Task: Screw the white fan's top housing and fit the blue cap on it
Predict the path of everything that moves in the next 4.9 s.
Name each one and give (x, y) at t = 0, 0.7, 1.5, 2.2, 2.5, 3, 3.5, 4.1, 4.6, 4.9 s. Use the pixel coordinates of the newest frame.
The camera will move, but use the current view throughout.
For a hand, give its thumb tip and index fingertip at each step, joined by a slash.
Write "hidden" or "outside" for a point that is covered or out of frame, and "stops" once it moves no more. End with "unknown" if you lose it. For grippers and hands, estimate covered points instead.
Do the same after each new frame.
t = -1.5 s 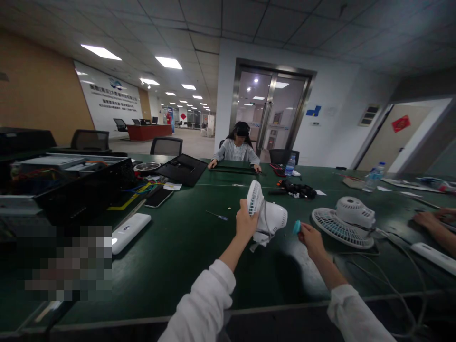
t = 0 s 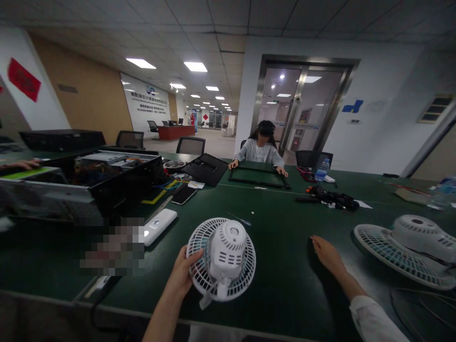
round blue cap: hidden (305, 248) (303, 248) (322, 252) (312, 251) stops
tiny screw: hidden hidden hidden hidden (317, 256) (309, 250) (232, 232) hidden hidden hidden
left hand: (204, 252)/(198, 248) (230, 243)/(217, 220) (231, 249)/(218, 223) (231, 248)/(218, 224) stops
right hand: (309, 243)/(310, 237) (307, 243)/(308, 240) (309, 246)/(311, 242) (328, 251)/(330, 247) (323, 260)/(317, 257) (312, 253)/(306, 253) (234, 236)/(233, 235) (223, 241)/(217, 244) (225, 244)/(221, 250) (241, 247)/(229, 240)

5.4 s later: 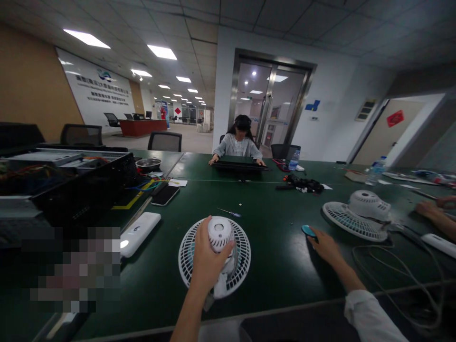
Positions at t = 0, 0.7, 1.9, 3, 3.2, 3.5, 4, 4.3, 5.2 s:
small screwdriver with purple handle: (230, 212) (231, 213) (209, 200) (212, 198) (214, 198) stops
right hand: (309, 236)/(310, 229) (234, 214)/(235, 209) (210, 198)/(212, 201) (215, 203)/(206, 192) (214, 202)/(205, 194) (217, 197)/(206, 191) (213, 200)/(208, 193) (212, 202)/(205, 194) (217, 198)/(208, 192)

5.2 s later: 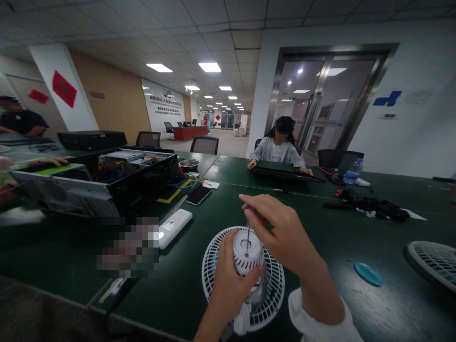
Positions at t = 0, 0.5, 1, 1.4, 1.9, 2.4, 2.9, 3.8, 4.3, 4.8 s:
right hand: (247, 213)/(237, 203) (247, 215)/(239, 205) (247, 213)/(239, 200) (246, 212)/(242, 205) (249, 215)/(238, 203) (245, 216)/(239, 206) (248, 219)/(241, 199) (248, 216)/(242, 203) (255, 211)/(245, 198) (253, 211)/(243, 195)

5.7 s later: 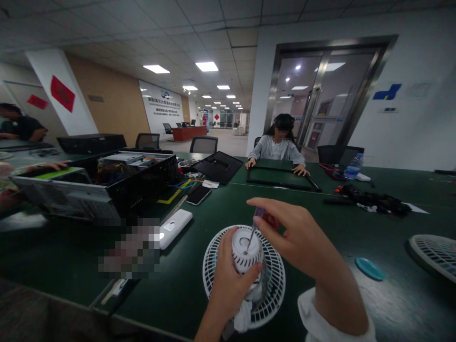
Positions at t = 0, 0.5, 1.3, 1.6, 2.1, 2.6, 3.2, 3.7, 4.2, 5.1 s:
right hand: (257, 217)/(245, 205) (247, 218)/(250, 217) (249, 215)/(238, 204) (246, 213)/(241, 197) (250, 214)/(237, 196) (249, 216)/(236, 205) (251, 214)/(237, 203) (252, 212)/(241, 202) (251, 217)/(237, 202) (247, 219)/(235, 201)

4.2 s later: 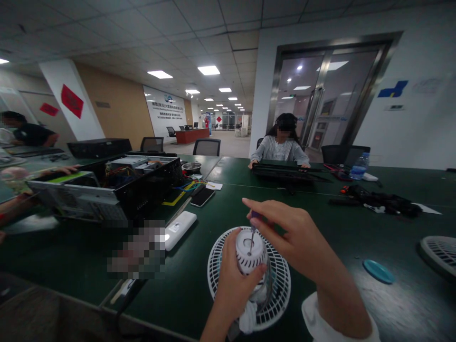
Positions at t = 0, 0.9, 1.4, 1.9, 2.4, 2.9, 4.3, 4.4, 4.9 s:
right hand: (255, 218)/(241, 204) (251, 220)/(238, 203) (252, 215)/(252, 212) (255, 213)/(248, 205) (251, 219)/(247, 214) (251, 218)/(248, 212) (254, 217)/(249, 211) (254, 216)/(250, 209) (254, 218)/(247, 208)

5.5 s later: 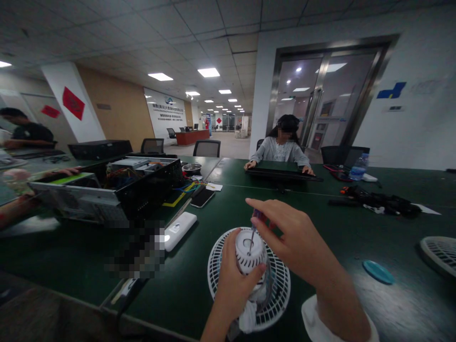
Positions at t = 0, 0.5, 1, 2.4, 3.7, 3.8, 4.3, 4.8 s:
white desk fan: (250, 269) (250, 269) (250, 269) (242, 280) (249, 269) stops
left hand: (258, 263)/(241, 231) (259, 263)/(240, 231) (258, 262)/(239, 231) (252, 281)/(230, 234) (258, 269)/(237, 233) stops
right hand: (257, 218)/(244, 204) (251, 219)/(248, 213) (250, 219)/(246, 213) (256, 214)/(245, 201) (252, 215)/(244, 205) (256, 217)/(242, 203) (250, 224)/(236, 214) (243, 223)/(239, 217)

